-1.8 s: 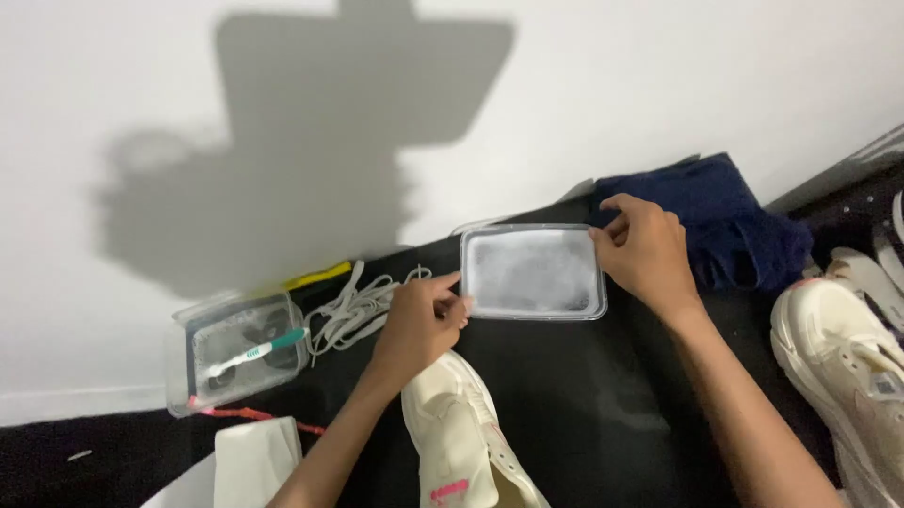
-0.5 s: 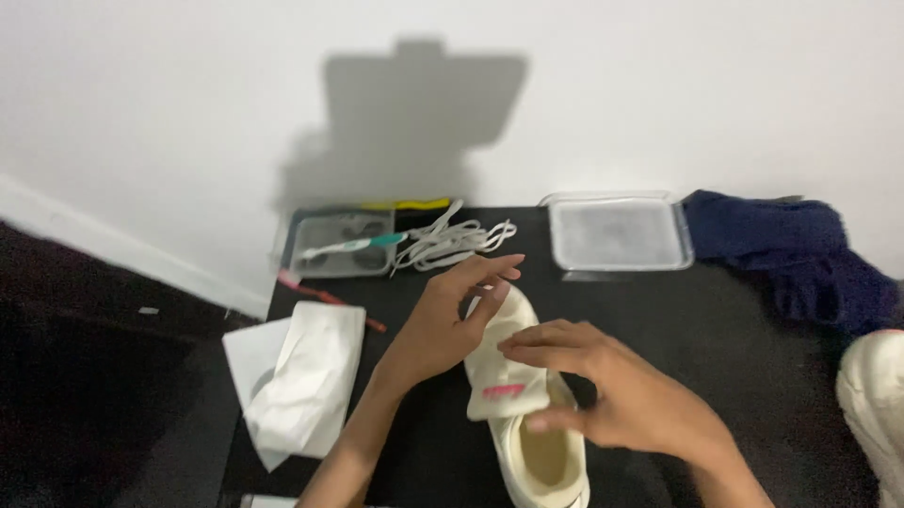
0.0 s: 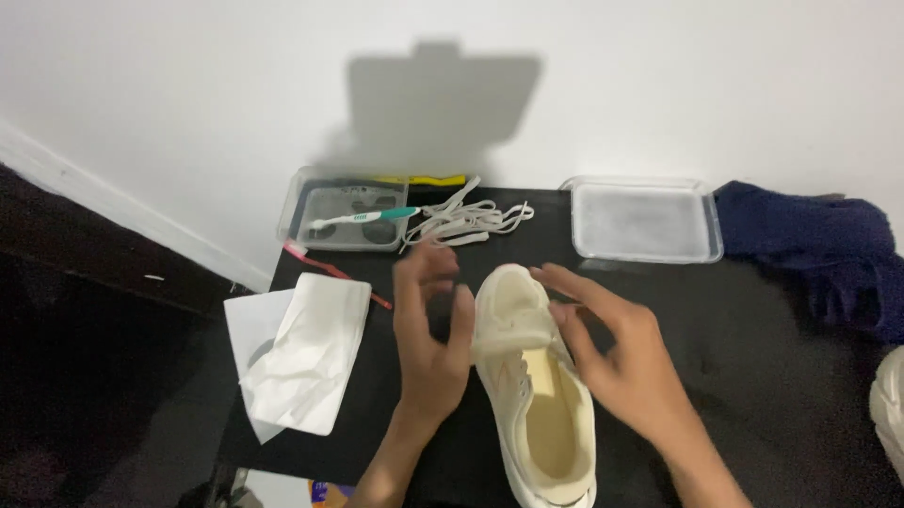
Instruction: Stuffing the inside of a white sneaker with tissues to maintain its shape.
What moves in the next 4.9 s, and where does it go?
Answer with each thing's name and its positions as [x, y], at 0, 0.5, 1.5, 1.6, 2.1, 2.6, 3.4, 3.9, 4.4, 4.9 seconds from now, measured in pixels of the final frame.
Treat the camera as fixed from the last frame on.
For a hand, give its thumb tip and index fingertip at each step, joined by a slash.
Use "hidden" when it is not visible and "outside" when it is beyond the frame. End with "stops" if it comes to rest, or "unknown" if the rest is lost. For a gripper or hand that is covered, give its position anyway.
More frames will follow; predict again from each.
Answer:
white sneaker with pink tongue logo: [537, 388] [544, 371] [524, 360] stops
white tissue sheet: [304, 358] [304, 358] [304, 358] [304, 358] [308, 364] [301, 364] [310, 297] [424, 219] [526, 244] [654, 200]
white tissue sheet: hidden hidden hidden hidden hidden hidden hidden hidden [391, 205] [399, 254]
left hand: [461, 289]/[447, 245] [464, 383]/[503, 330] [225, 346]/[224, 335] [232, 350]/[239, 350] [250, 346]/[188, 327] [172, 389]/[184, 364] [237, 398]/[235, 323] [331, 232]/[376, 211] [420, 221]/[410, 217] [356, 254]/[309, 181]
right hand: [558, 308]/[535, 274] [556, 299]/[533, 309] [418, 267]/[362, 257] [360, 279]/[333, 279] [273, 303]/[246, 323] [307, 343]/[275, 347] [249, 233]/[272, 266] [435, 233]/[505, 106] [591, 208]/[578, 229] [725, 123]/[722, 163]

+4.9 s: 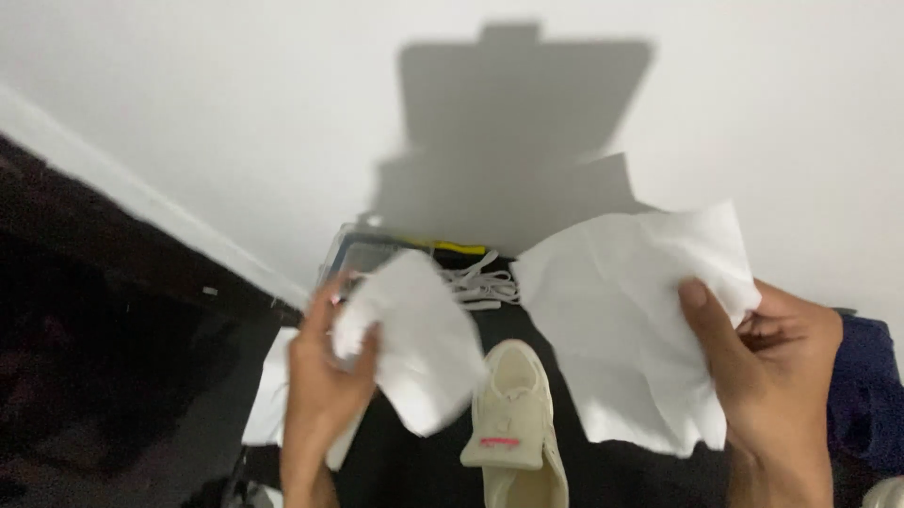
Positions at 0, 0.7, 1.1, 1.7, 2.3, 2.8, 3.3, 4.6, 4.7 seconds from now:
white tissue sheet: [636, 325] [604, 401] [509, 427] [512, 415] [592, 388] [594, 378] [589, 384] outside outside
white tissue sheet: [412, 339] [338, 403] stops
left hand: [377, 334]/[348, 269] [454, 434]/[472, 320] [479, 408]/[481, 355] [480, 393]/[480, 356] [501, 329]/[503, 288] [516, 342]/[489, 277] [518, 354]/[514, 329] outside/[532, 496] outside
right hand: [688, 287]/[682, 320] [620, 374]/[607, 384] [580, 362]/[571, 303] [580, 443]/[581, 437] [670, 416]/[679, 406] [679, 398]/[676, 394] [682, 421]/[683, 410] outside/[845, 394] unknown

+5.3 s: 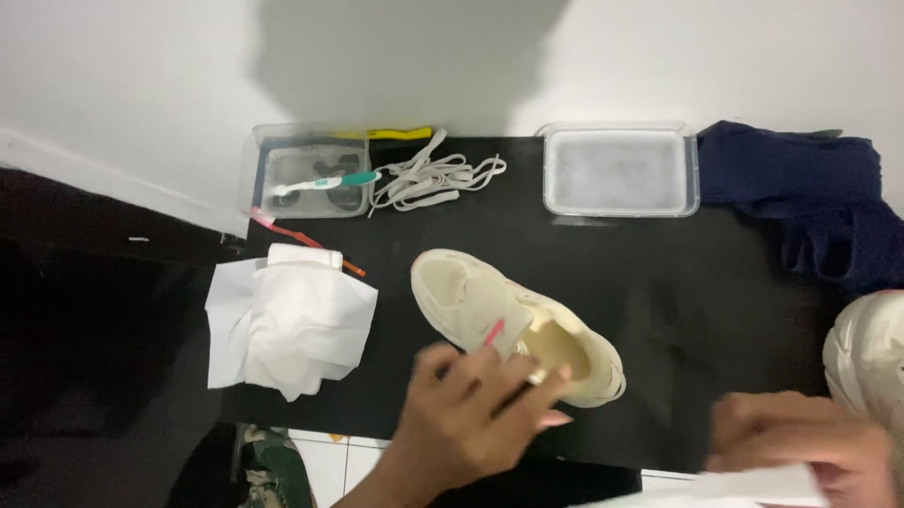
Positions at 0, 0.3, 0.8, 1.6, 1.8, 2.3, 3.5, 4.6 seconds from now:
white sneaker with pink tongue logo: [518, 329] [515, 327] [513, 329] [510, 320] stops
white tissue sheet: [734, 491] [648, 460] [649, 431] [694, 442] [693, 424] [687, 433] [588, 188] [584, 159]
left hand: [569, 415]/[565, 375] [536, 370]/[533, 389] [528, 374]/[569, 379] [539, 367]/[537, 311] [433, 310]/[423, 269] [445, 313]/[439, 274] [523, 136]/[489, 85] [543, 176]/[532, 97]
right hand: [738, 496]/[709, 479] [674, 450]/[657, 443] [692, 422]/[677, 404] [781, 411]/[764, 413] [767, 398]/[761, 416] [729, 407]/[763, 433] [652, 205]/[696, 148] [623, 156]/[628, 145]

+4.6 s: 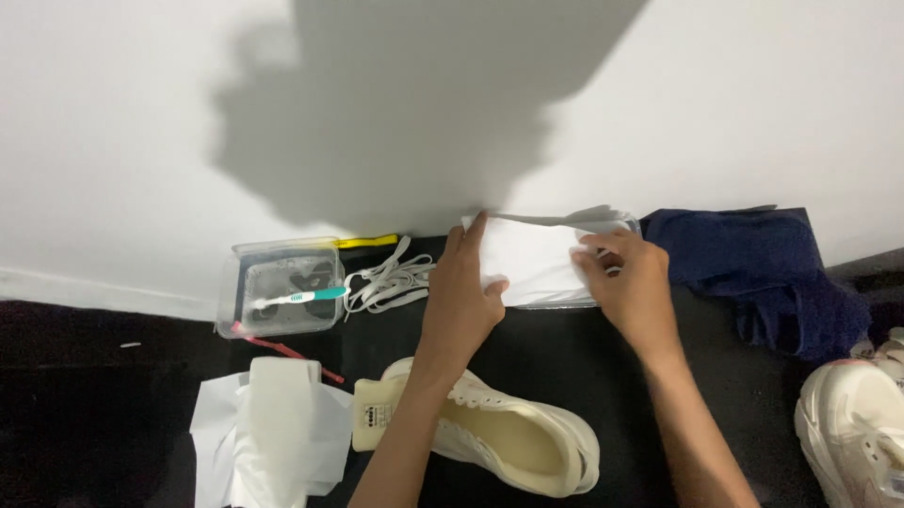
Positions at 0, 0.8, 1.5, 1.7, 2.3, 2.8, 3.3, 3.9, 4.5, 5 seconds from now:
white tissue sheet: [540, 262] [535, 268] [612, 246] [603, 243] [609, 244] [606, 247] [618, 250] [605, 256] [566, 415] [477, 507]
left hand: [503, 283]/[483, 214] [510, 290]/[491, 219] [595, 251]/[588, 177] [596, 248]/[579, 233] [551, 225]/[556, 231] [544, 237]/[551, 246] [547, 242]/[551, 244] [538, 245]/[546, 245] [443, 396]/[482, 390] [407, 497]/[430, 452]
right hand: [576, 254]/[579, 244] [570, 263]/[570, 258] [626, 227]/[612, 208] [629, 215]/[621, 204] [660, 228]/[702, 173] [678, 220]/[697, 199] [686, 207]/[710, 202] [675, 225]/[699, 215] [682, 418]/[684, 354] outside/[569, 490]

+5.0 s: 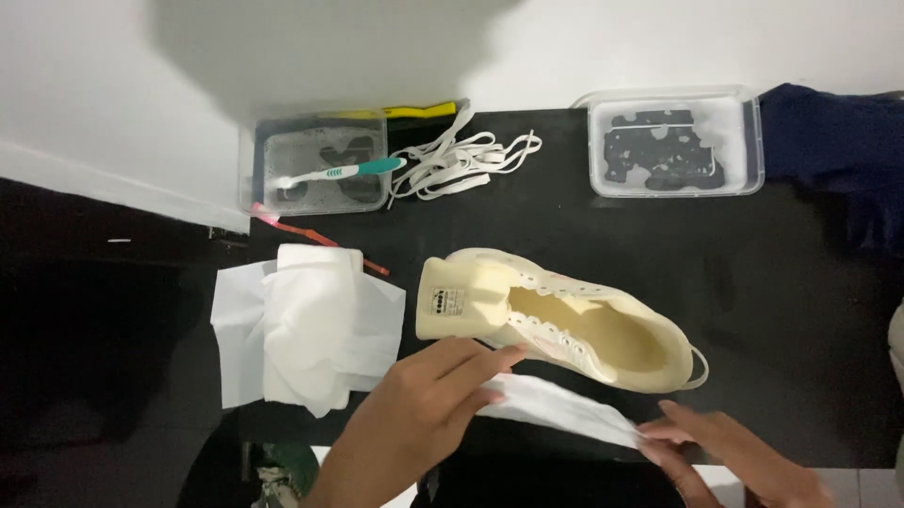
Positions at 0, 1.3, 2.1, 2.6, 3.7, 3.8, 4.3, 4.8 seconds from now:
white sneaker with pink tongue logo: [561, 322] [544, 303] [536, 317] [551, 324] [547, 315] [553, 320] [567, 321] [563, 327]
white tissue sheet: [562, 408] [516, 328] [530, 333] [551, 342] [562, 351] [571, 357] [613, 374] [588, 373]
left hand: [498, 392]/[524, 345] [481, 333]/[521, 261] [460, 325]/[448, 325] [487, 334]/[469, 330] [514, 328]/[526, 319] [527, 333]/[518, 327] [563, 332]/[564, 323] [556, 333]/[542, 336]
right hand: [656, 445]/[660, 394] [532, 297]/[541, 306] [580, 365]/[598, 338] [601, 386]/[621, 358] [605, 360]/[604, 344] [626, 369]/[626, 333] [679, 406]/[737, 352] [603, 393]/[633, 368]

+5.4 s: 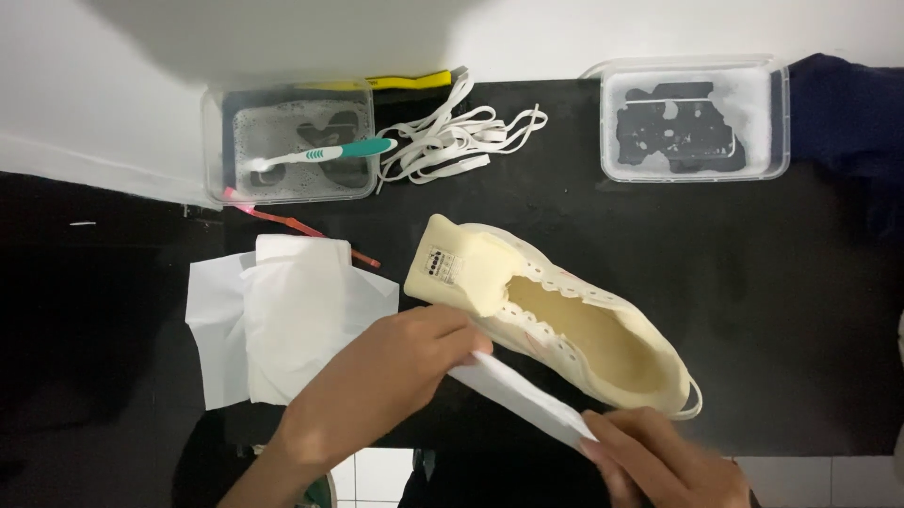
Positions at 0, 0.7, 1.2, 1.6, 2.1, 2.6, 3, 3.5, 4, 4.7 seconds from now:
white sneaker with pink tongue logo: [558, 322] [557, 319] [561, 317] [563, 321] [532, 313] [535, 310] [541, 309] [557, 307] [557, 310] [538, 315]
white tissue sheet: [525, 397] [561, 354] [554, 342] [562, 349] [505, 325] [534, 339] [546, 337] [544, 338] [559, 344] [554, 362]
left hand: [451, 359]/[483, 364] [510, 316]/[499, 322] [528, 308]/[527, 306] [535, 308]/[539, 309] [467, 321]/[448, 325] [506, 330]/[502, 324] [489, 327]/[486, 323] [588, 393]/[553, 367] [605, 412]/[600, 416] [509, 335]/[507, 331]
right hand: [591, 438]/[585, 415] [650, 359]/[624, 366] [579, 393]/[603, 383] [595, 371]/[616, 352] [540, 320]/[518, 306] [584, 290]/[556, 313] [592, 314]/[552, 294] [579, 342]/[582, 321] [608, 352]/[602, 338] [563, 270]/[554, 314]

